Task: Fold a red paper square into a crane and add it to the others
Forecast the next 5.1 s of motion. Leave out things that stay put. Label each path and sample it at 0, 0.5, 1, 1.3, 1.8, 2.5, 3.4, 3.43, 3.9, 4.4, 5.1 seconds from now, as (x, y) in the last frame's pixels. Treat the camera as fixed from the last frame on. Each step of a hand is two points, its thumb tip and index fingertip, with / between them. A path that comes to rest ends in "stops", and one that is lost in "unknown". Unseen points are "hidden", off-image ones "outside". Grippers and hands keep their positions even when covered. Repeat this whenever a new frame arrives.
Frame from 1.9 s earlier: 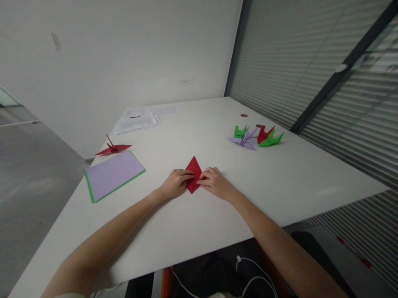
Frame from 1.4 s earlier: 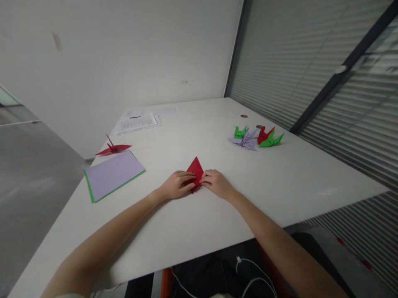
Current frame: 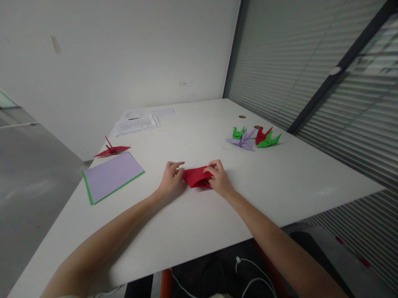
partly folded red origami paper: (197, 177) (195, 176) (196, 171) (199, 175) (200, 176) (203, 182) (201, 179) (200, 179) (194, 181) (189, 182) (195, 184)
left hand: (181, 168)/(184, 164) (189, 170)/(185, 157) (189, 173)/(188, 161) (192, 179)/(192, 164) (194, 186)/(194, 167) (195, 189)/(198, 172) (195, 181)/(192, 162) (196, 182)/(192, 163) (188, 174)/(191, 167) (185, 174)/(188, 175) (190, 176)/(195, 178)
right hand: (212, 176)/(204, 174) (209, 176)/(204, 174) (206, 169)/(198, 170) (204, 170)/(201, 170) (218, 160)/(200, 169) (204, 177)/(201, 170) (205, 174)/(207, 173) (205, 174)/(206, 173) (200, 178)/(198, 173) (198, 186)/(193, 172) (195, 184)/(195, 175)

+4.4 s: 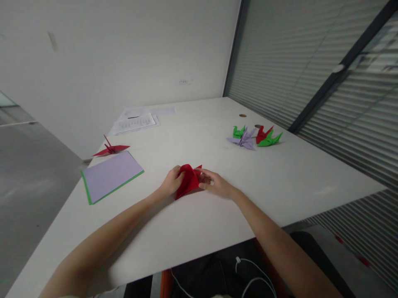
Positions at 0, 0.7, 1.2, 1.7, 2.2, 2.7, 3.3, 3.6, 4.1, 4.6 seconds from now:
partly folded red origami paper: (188, 181) (194, 183) (196, 178) (199, 176) (195, 172) (198, 173) (200, 177) (199, 178) (195, 177) (192, 184)
left hand: (184, 173)/(188, 174) (190, 176)/(195, 177) (188, 168)/(195, 165) (196, 179)/(198, 169) (199, 184)/(193, 165) (197, 182)/(194, 166) (197, 178)/(196, 168) (196, 178)/(195, 169) (191, 171)/(195, 170) (192, 181)/(195, 178)
right hand: (198, 185)/(193, 172) (194, 183)/(194, 175) (200, 178)/(199, 170) (204, 176)/(206, 170) (194, 183)/(195, 177) (196, 179)/(196, 180) (197, 177)/(197, 182) (196, 179)/(197, 179) (204, 169)/(202, 164) (199, 182)/(195, 178)

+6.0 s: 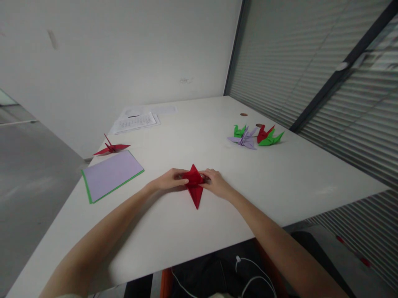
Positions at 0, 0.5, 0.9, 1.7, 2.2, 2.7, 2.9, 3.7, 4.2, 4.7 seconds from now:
partly folded red origami paper: (195, 184) (193, 182) (193, 182) (199, 177) (200, 178) stops
left hand: (190, 182)/(194, 178) (189, 171)/(188, 178) (192, 174)/(192, 176) (196, 189)/(197, 183) (193, 185)/(196, 184) (193, 185)/(196, 183) (192, 183)/(195, 182) stops
right hand: (198, 184)/(196, 175) (196, 183)/(196, 179) (195, 185)/(193, 172) (207, 172)/(204, 167) (210, 181)/(207, 182) (214, 179)/(214, 184) (216, 179)/(213, 181) (216, 178)/(217, 179) (213, 176)/(215, 180) (216, 178)/(217, 179)

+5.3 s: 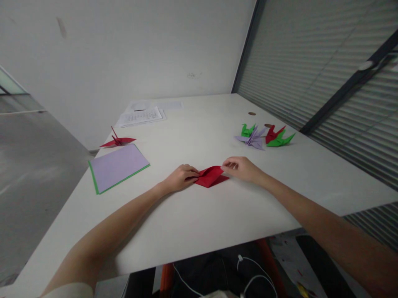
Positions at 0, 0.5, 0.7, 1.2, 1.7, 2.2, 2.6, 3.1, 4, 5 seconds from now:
partly folded red origami paper: (209, 176) (209, 177) (210, 178) (210, 178) (211, 176) (211, 177) (210, 178) (205, 181) (200, 181) (200, 181)
left hand: (198, 179)/(202, 178) (198, 180)/(201, 180) (198, 180)/(201, 179) (198, 180)/(201, 180) (198, 180)/(200, 180) (198, 180)/(200, 176) (197, 181)/(200, 178) (202, 179)/(202, 175) (207, 188)/(210, 173) (209, 191)/(211, 176)
right hand: (221, 168)/(223, 170) (229, 169)/(227, 173) (229, 172)/(229, 175) (230, 172)/(227, 175) (225, 171)/(223, 167) (227, 175)/(221, 171) (230, 178)/(223, 177) (220, 177)/(217, 178) (213, 181)/(212, 181) (212, 178)/(212, 180)

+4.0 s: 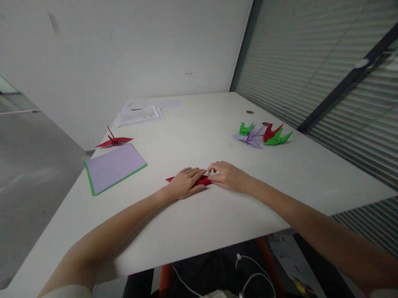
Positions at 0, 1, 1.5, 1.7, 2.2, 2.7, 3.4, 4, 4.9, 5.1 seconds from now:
partly folded red origami paper: (198, 180) (198, 181) (198, 181) (198, 180) (198, 180) (191, 182) (186, 186) (195, 191) stops
left hand: (206, 188)/(208, 172) (207, 190)/(209, 175) (208, 189)/(209, 174) (207, 189)/(208, 172) (208, 189)/(207, 170) (201, 173)/(205, 170) (199, 167)/(199, 172) (204, 172)/(204, 171) (206, 170)/(206, 171) (204, 168)/(204, 169)
right hand: (211, 181)/(210, 180) (210, 177)/(210, 179) (211, 176)/(208, 176) (213, 177)/(214, 181) (212, 177)/(215, 178) (203, 171)/(204, 171) (199, 171)/(201, 170) (207, 169)/(207, 166) (206, 168)/(206, 168) (205, 166)/(203, 166)

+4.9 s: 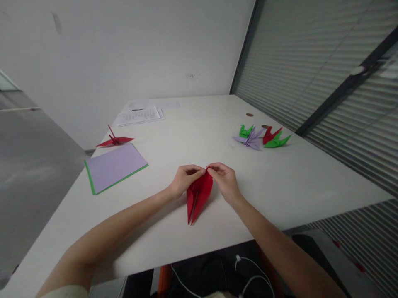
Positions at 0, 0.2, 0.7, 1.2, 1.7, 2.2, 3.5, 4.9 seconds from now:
partly folded red origami paper: (198, 193) (197, 193) (196, 191) (195, 191) (195, 190) (195, 190) (203, 180) (205, 184)
left hand: (207, 171)/(207, 172) (205, 169)/(205, 170) (203, 167)/(203, 169) (201, 166)/(203, 168) (200, 166)/(200, 167) (199, 166)/(199, 166) (203, 177)/(202, 168) (208, 192)/(211, 179)
right hand: (207, 169)/(206, 169) (206, 167)/(203, 167) (203, 165)/(203, 166) (203, 164)/(201, 166) (202, 162)/(201, 165) (200, 167)/(200, 168) (208, 164)/(208, 166) (202, 168)/(202, 164)

